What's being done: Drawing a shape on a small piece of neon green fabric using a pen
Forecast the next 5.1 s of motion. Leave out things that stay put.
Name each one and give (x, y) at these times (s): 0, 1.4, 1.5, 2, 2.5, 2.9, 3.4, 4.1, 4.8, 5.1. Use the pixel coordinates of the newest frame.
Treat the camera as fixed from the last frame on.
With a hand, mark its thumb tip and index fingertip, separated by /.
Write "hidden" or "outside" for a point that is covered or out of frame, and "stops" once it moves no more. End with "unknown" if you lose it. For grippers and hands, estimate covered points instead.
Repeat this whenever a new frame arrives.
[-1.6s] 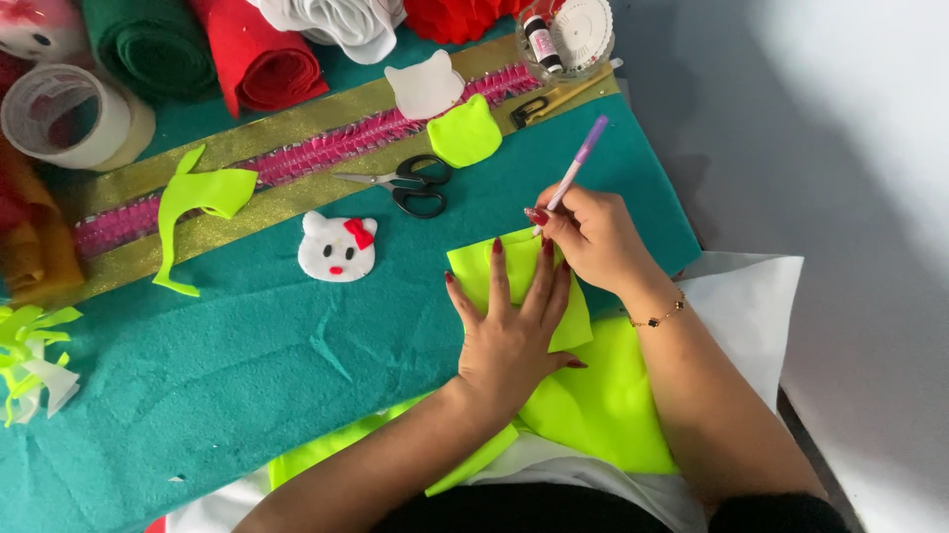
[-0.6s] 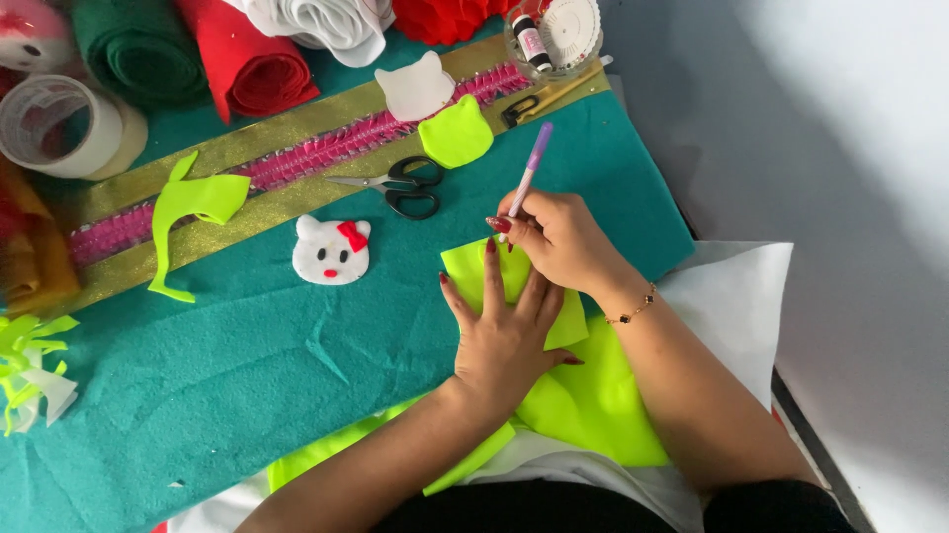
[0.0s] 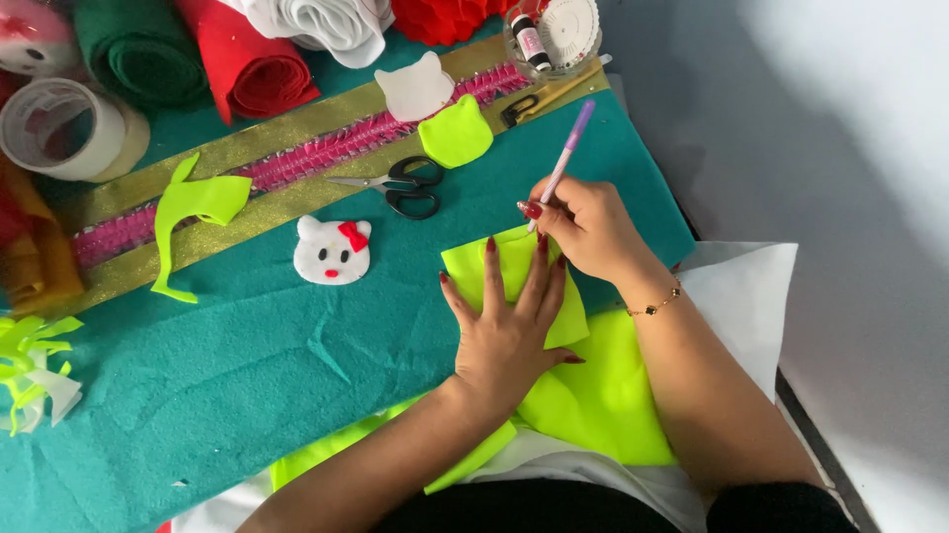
white and purple pen: (560, 166) (544, 172) (554, 169) (596, 158) (560, 174) (543, 177) (545, 175) (570, 164) (523, 176) (522, 179)
left hand: (576, 360)/(562, 267) (573, 357)/(561, 267) (576, 359)/(562, 267) (573, 360)/(548, 263) (575, 346)/(525, 263) (522, 310)/(518, 257) (534, 322)/(531, 262) (541, 327)/(532, 261) (541, 333)/(530, 266) (540, 336)/(530, 266)
right hand: (526, 207)/(524, 208) (518, 214)/(516, 211) (526, 210)/(523, 210) (549, 192)/(542, 191) (519, 213)/(512, 210) (507, 221)/(504, 214) (516, 217)/(509, 216) (534, 207)/(528, 205) (500, 218)/(494, 217) (498, 220)/(492, 216)

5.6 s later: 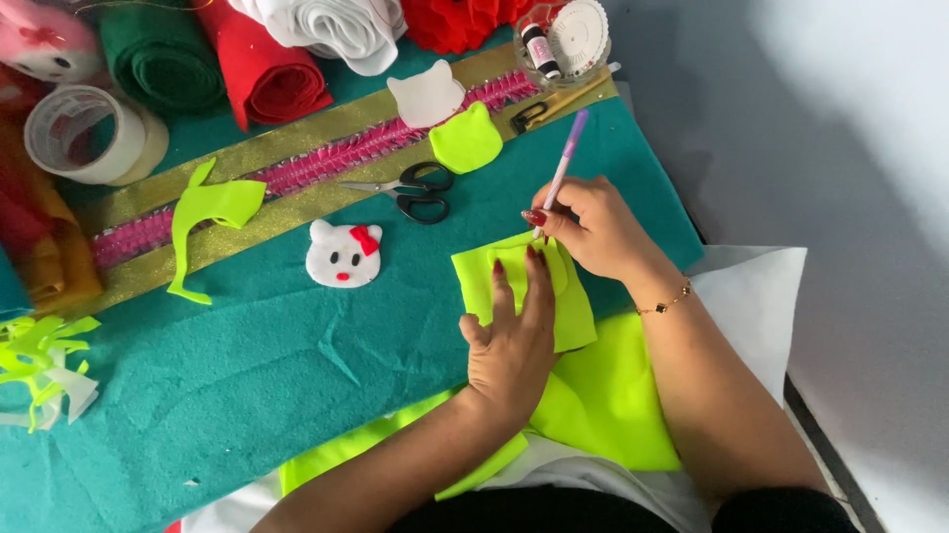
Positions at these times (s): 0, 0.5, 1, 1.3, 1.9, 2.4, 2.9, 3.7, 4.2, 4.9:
white and purple pen: (560, 175) (534, 178) (510, 186) (508, 184) (503, 187) (498, 195) (491, 199) (482, 197) (462, 222) (474, 207)
left hand: (552, 340)/(537, 268) (540, 319)/(537, 266) (521, 309)/(532, 270) stops
right hand: (531, 216)/(528, 214) (516, 217)/(508, 218) (497, 224)/(492, 223) (494, 223)/(488, 220) (488, 225)/(482, 224) (484, 230)/(476, 231) (481, 238)/(475, 245) (470, 238)/(475, 245) (462, 251)/(476, 258) (464, 240)/(477, 246)

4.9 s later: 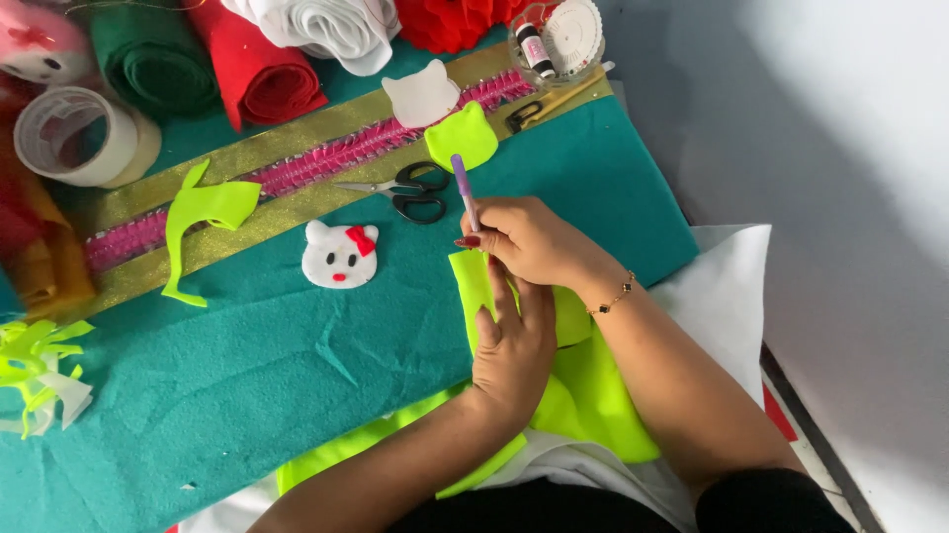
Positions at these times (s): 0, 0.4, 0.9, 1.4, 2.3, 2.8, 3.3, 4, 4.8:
white and purple pen: (470, 206) (498, 184) (479, 196) (489, 186) (490, 187) (490, 184) (486, 190) (574, 141) (536, 189)
left hand: (515, 308)/(530, 274) (519, 306)/(532, 266) (516, 306)/(530, 269) (515, 307)/(528, 268) (512, 307)/(527, 269) (513, 306)/(527, 268) (514, 304)/(527, 270) (535, 302)/(533, 265) (566, 377)/(511, 284)
right hand: (461, 239)/(474, 245) (486, 220)/(481, 227) (472, 230)/(472, 236) (478, 225)/(472, 233) (480, 224)/(475, 226) (476, 222)/(472, 226) (475, 227)/(470, 229) (526, 176)/(519, 182) (495, 228)/(490, 222)

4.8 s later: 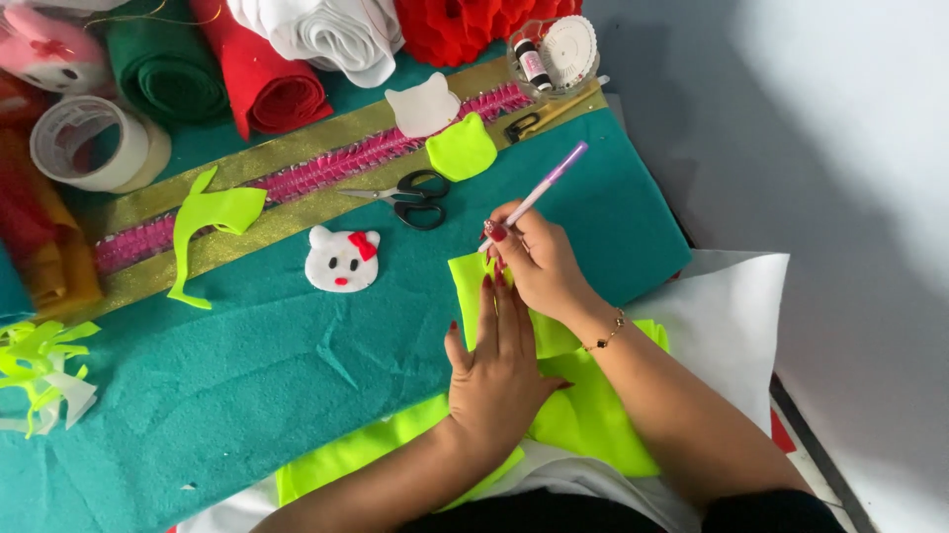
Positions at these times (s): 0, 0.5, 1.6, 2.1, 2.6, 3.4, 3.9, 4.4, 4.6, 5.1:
white and purple pen: (532, 197) (508, 213) (492, 216) (489, 218) (489, 215) (521, 211) (523, 210) (516, 229) (511, 234) (515, 247)
left hand: (561, 381)/(507, 289) (554, 380)/(509, 293) (552, 377)/(512, 297) (552, 377)/(511, 295) (551, 376)/(509, 294) (563, 385)/(511, 293) (496, 336)/(479, 248) (497, 328)/(489, 261) (496, 317)/(485, 269) (496, 298)/(483, 268)
right hand: (492, 234)/(487, 228) (488, 244)/(480, 239) (477, 253)/(477, 248) (476, 257)/(478, 254) (479, 256)/(480, 255) (491, 249)/(488, 248) (493, 248)/(490, 247) (491, 261)/(487, 256) stops

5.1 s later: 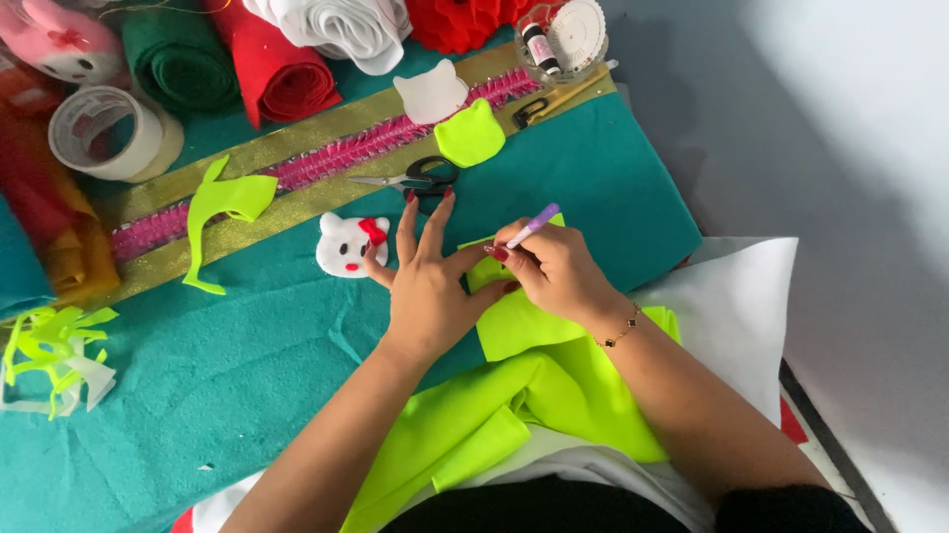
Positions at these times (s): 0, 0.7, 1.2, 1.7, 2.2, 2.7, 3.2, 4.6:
white and purple pen: (526, 231) (517, 234) (518, 228) (510, 240) (523, 232) (544, 221) (547, 229) (537, 232)
right hand: (504, 251)/(495, 246) (501, 255)/(494, 249) (504, 254)/(498, 249) (499, 258)/(494, 255) (506, 256)/(500, 249) (514, 253)/(506, 250) (514, 260)/(507, 261) (510, 260)/(503, 252)

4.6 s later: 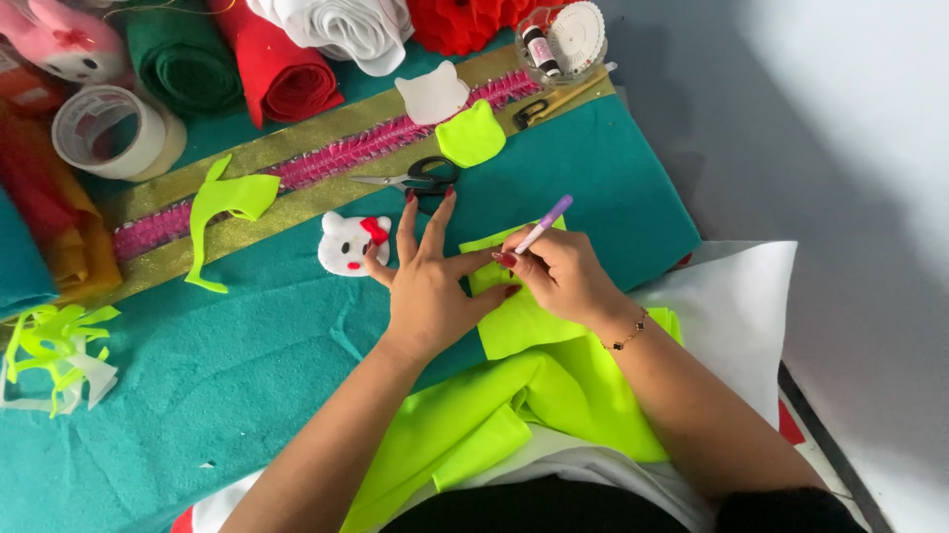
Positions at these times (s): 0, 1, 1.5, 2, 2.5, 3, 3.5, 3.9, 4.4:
left hand: (507, 288)/(502, 254) (520, 337)/(503, 260) (516, 337)/(504, 256) (515, 339)/(509, 251) (516, 335)/(509, 251) (522, 330)/(504, 255) stops

